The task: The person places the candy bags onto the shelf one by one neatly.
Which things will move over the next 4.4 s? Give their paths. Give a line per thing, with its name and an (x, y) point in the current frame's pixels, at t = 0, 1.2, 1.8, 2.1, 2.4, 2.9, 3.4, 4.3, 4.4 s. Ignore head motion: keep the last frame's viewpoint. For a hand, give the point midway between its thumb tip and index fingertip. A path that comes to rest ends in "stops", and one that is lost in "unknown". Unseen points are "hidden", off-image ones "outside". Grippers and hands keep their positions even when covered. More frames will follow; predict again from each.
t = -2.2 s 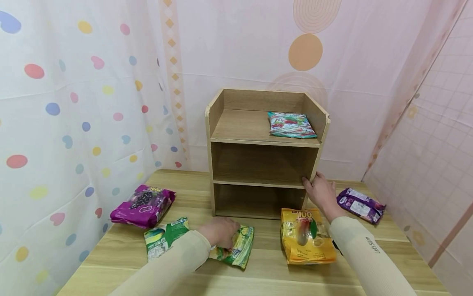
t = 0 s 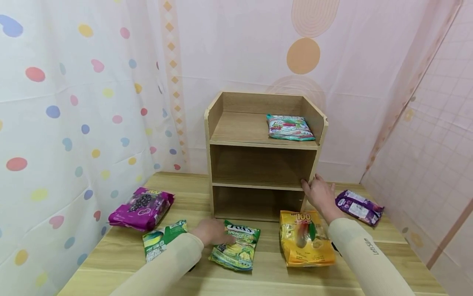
green Fox's candy bag: (236, 245) (239, 246) (241, 245) (241, 242) (239, 237) (240, 231) (244, 220) (247, 188) (247, 183)
left hand: (218, 235) (218, 234) (223, 230) (223, 226) (225, 222) (226, 217) (229, 208) (227, 181) (226, 177)

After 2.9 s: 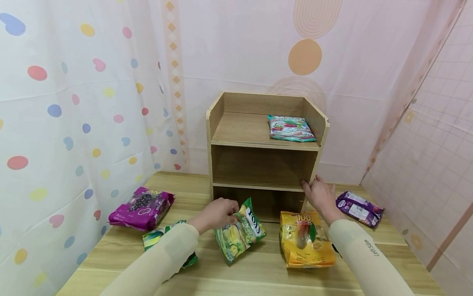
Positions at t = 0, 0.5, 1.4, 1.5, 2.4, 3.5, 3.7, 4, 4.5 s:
green Fox's candy bag: (240, 231) (244, 220) (248, 188) (248, 183) (244, 148) (245, 132) (245, 135) (245, 135) (241, 134)
left hand: (227, 217) (230, 209) (227, 181) (227, 178) (220, 144) (223, 112) (226, 116) (230, 125) (232, 144)

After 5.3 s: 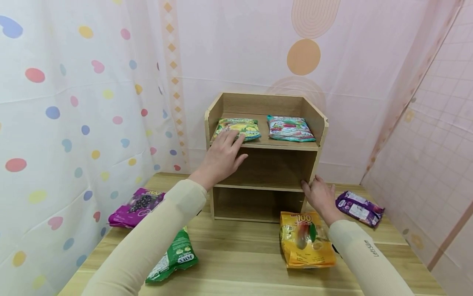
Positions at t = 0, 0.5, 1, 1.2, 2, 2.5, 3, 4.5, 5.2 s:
left hand: (235, 145) (235, 148) (236, 150) (237, 150) (239, 148) (238, 148) (238, 148) (224, 158) (210, 195)

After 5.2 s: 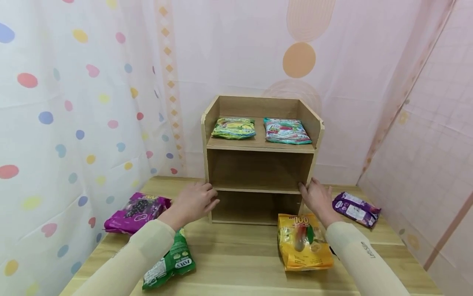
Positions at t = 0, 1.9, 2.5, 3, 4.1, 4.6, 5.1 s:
green Fox's candy bag: (169, 261) (170, 263) (207, 244) (204, 231) (192, 251) stops
left hand: (207, 198) (177, 234) (202, 215) (185, 209) (192, 231) (186, 233) (185, 237)

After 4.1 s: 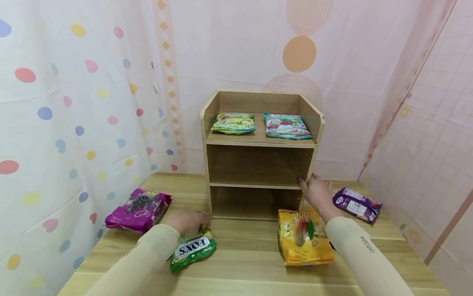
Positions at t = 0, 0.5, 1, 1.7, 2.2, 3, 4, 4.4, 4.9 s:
green Fox's candy bag: (192, 247) (193, 245) (195, 245) (206, 246) (205, 246) (207, 245) (211, 245) (214, 243) (220, 236)
left hand: (193, 227) (187, 229) (185, 233) (188, 233) (188, 237) (189, 235) (192, 233) (193, 230) (201, 226)

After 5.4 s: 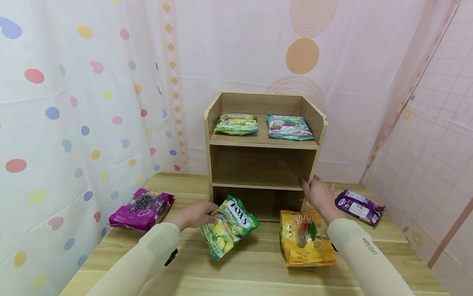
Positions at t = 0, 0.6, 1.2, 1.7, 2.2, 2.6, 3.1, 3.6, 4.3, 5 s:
green Fox's candy bag: (228, 227) (234, 218) (237, 203) (237, 190) (234, 178) (234, 180) (234, 181) (235, 181) (235, 176) (235, 172)
left hand: (209, 218) (211, 212) (213, 201) (209, 192) (210, 181) (211, 181) (208, 182) (222, 195) (223, 188) (224, 188)

